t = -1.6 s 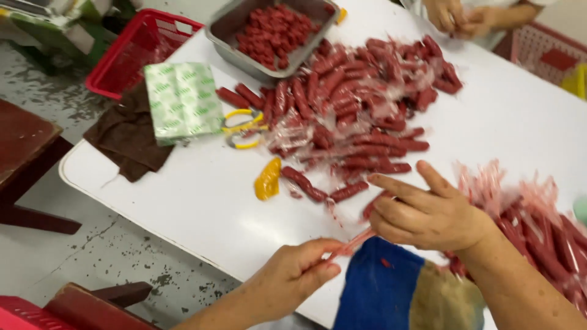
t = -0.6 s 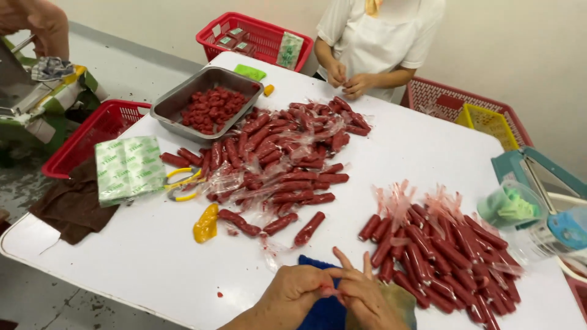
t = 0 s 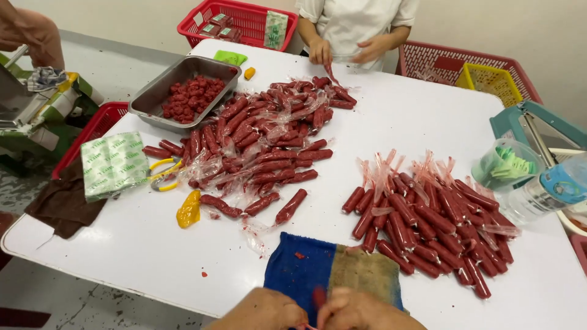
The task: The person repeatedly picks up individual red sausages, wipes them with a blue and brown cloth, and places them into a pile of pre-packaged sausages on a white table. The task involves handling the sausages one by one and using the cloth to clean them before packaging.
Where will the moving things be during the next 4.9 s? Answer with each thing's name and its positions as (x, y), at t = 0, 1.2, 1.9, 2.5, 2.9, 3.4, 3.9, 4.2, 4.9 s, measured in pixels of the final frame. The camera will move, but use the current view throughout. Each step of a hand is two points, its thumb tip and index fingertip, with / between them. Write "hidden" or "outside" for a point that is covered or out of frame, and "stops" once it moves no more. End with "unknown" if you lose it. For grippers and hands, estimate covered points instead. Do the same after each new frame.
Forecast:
red sausage in clear plastic casing: (319, 301) (333, 292) (335, 276) (355, 271) (459, 182) (454, 163) stops
red sausage in clear plastic casing: (291, 206) (291, 206) (291, 206) (291, 206) (292, 206) (307, 245) (320, 263) (330, 275) (311, 267)
left hand: (300, 327)/(304, 328) outside/(333, 302) (340, 276)/(344, 270) (320, 237)/(325, 233) (286, 214)/(278, 209) (311, 201)/(324, 191) (320, 272)/(323, 264) (328, 282)/(334, 268) (314, 293)/(319, 249)
right hand: outside (336, 308)/(335, 312) (335, 279)/(347, 262) (362, 242)/(359, 252) (430, 204)/(432, 187) (314, 211)/(316, 205) (417, 246)/(430, 212) (369, 303)/(368, 298) (315, 263)/(305, 265)

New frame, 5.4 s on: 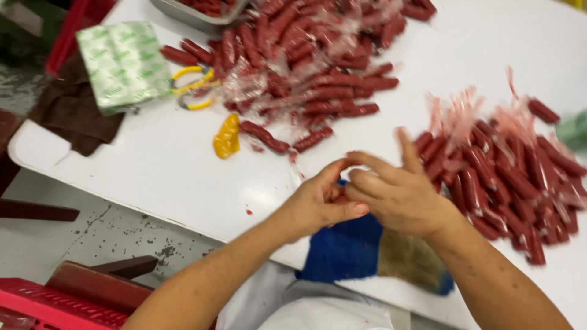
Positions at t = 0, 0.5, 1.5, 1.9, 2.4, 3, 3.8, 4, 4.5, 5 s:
red sausage in clear plastic casing: (341, 192) (282, 195) (394, 235) (375, 268) (368, 209) (386, 256) (392, 262) (400, 261) (570, 142) hidden
red sausage in clear plastic casing: (313, 139) (313, 139) (313, 139) (313, 139) (313, 139) (313, 139) (313, 139) (313, 139) (318, 143) (395, 221)
left hand: (359, 213)/(362, 162) (292, 188)/(285, 201) (318, 203)/(336, 213) (363, 279)/(361, 278) (385, 233)/(388, 244) (406, 295)/(397, 254) (404, 268)/(403, 271) (339, 194)/(344, 199) (315, 169)/(315, 172) (411, 164)/(414, 133)
right hand: (364, 186)/(357, 190) outside (377, 233)/(372, 233) (391, 289)/(384, 296) (392, 224)/(388, 225) (404, 262)/(394, 269) (396, 275)/(376, 239) (403, 248)/(387, 256) (539, 149)/(559, 127) (435, 167)/(420, 183)

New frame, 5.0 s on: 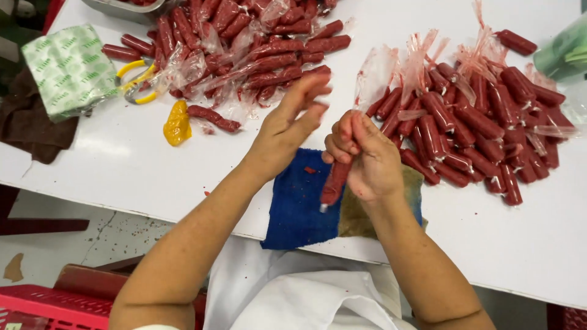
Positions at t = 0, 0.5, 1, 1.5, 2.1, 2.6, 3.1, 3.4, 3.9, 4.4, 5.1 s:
red sausage in clear plastic casing: (337, 178) (322, 173) (333, 177) (325, 208) (306, 234) (324, 203) (333, 212) (343, 207) (337, 237) (495, 85) hidden
red sausage in clear plastic casing: (214, 117) (214, 117) (214, 117) (214, 117) (214, 117) (214, 117) (214, 117) (214, 117) (214, 117) (212, 123) (323, 204)
left hand: (321, 115)/(327, 83) (339, 128)/(344, 140) (352, 141)/(355, 152) (303, 240)/(309, 257) (326, 229)/(331, 236) (331, 208)/(332, 223) (346, 224)/(330, 215) (337, 212)/(336, 193) (308, 200)/(320, 198) (217, 135)/(219, 122) (295, 207)/(297, 175)
right hand: (355, 116)/(346, 135) (337, 171)/(321, 166) (339, 181)/(326, 182) (309, 239)/(302, 236) (335, 213)/(334, 212) (343, 215)/(338, 218) (337, 220)/(333, 214) (328, 212)/(349, 189) (325, 217)/(318, 233) (496, 95)/(486, 82) (351, 172)/(333, 154)

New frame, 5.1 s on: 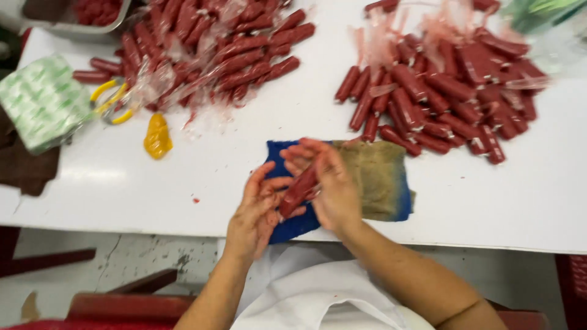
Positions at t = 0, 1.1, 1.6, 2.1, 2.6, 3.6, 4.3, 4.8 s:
red sausage in clear plastic casing: (299, 190) (247, 224) (242, 206) (167, 169) (124, 150) (301, 191) (287, 173) (305, 190)
left hand: (274, 197)/(274, 167) (253, 188)/(298, 208) (289, 214)/(290, 197) (223, 172)/(228, 146) (170, 156)/(180, 154) (268, 222)/(287, 228) (312, 189)/(321, 199) (320, 215)/(314, 192)
right hand: (321, 155)/(304, 141) (305, 176)/(302, 193) (268, 183)/(273, 175) (215, 144)/(222, 151) outside (296, 214)/(288, 213) (312, 177)/(312, 180) (321, 197)/(314, 204)

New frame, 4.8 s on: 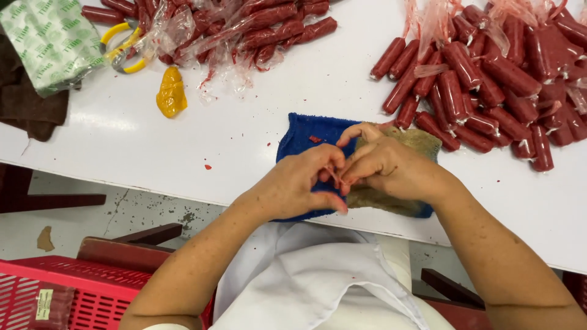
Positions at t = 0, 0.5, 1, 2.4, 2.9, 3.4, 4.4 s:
red sausage in clear plastic casing: (334, 174) (329, 170) (336, 169) outside stops
red sausage in clear plastic casing: hidden hidden hidden outside (324, 182) (336, 156) (303, 183)
left hand: (346, 202)/(342, 176) (335, 201)/(328, 183) (340, 169)/(344, 148) (297, 13)/(287, 7) (291, 151)/(297, 132) (341, 177)/(329, 164) (309, 194)/(319, 177)
right hand: (349, 183)/(341, 190) (330, 166)/(337, 155) (333, 170)/(338, 167) (301, 206)/(283, 173) (394, 104)/(370, 134) (410, 138)/(418, 107) (318, 163)/(325, 165)

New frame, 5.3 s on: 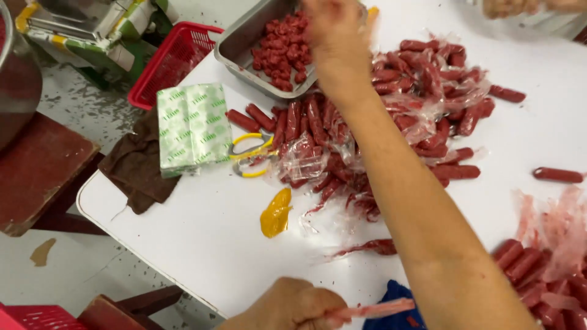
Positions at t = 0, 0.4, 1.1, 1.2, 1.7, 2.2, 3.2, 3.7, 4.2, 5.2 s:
red sausage in clear plastic casing: (316, 318) (324, 213) outside outside outside outside outside outside hidden hidden
red sausage in clear plastic casing: (381, 247) (381, 247) (381, 247) (381, 247) (381, 247) (381, 247) (381, 247) (390, 237) outside outside
left hand: (336, 313)/(336, 317) (340, 221)/(346, 208) outside outside outside outside outside (364, 261)/(354, 233) (455, 308)/(468, 270) outside
right hand: (322, 43)/(302, 20) (329, 221)/(312, 213) outside outside outside outside outside (582, 271)/outside (509, 317)/(488, 309) outside

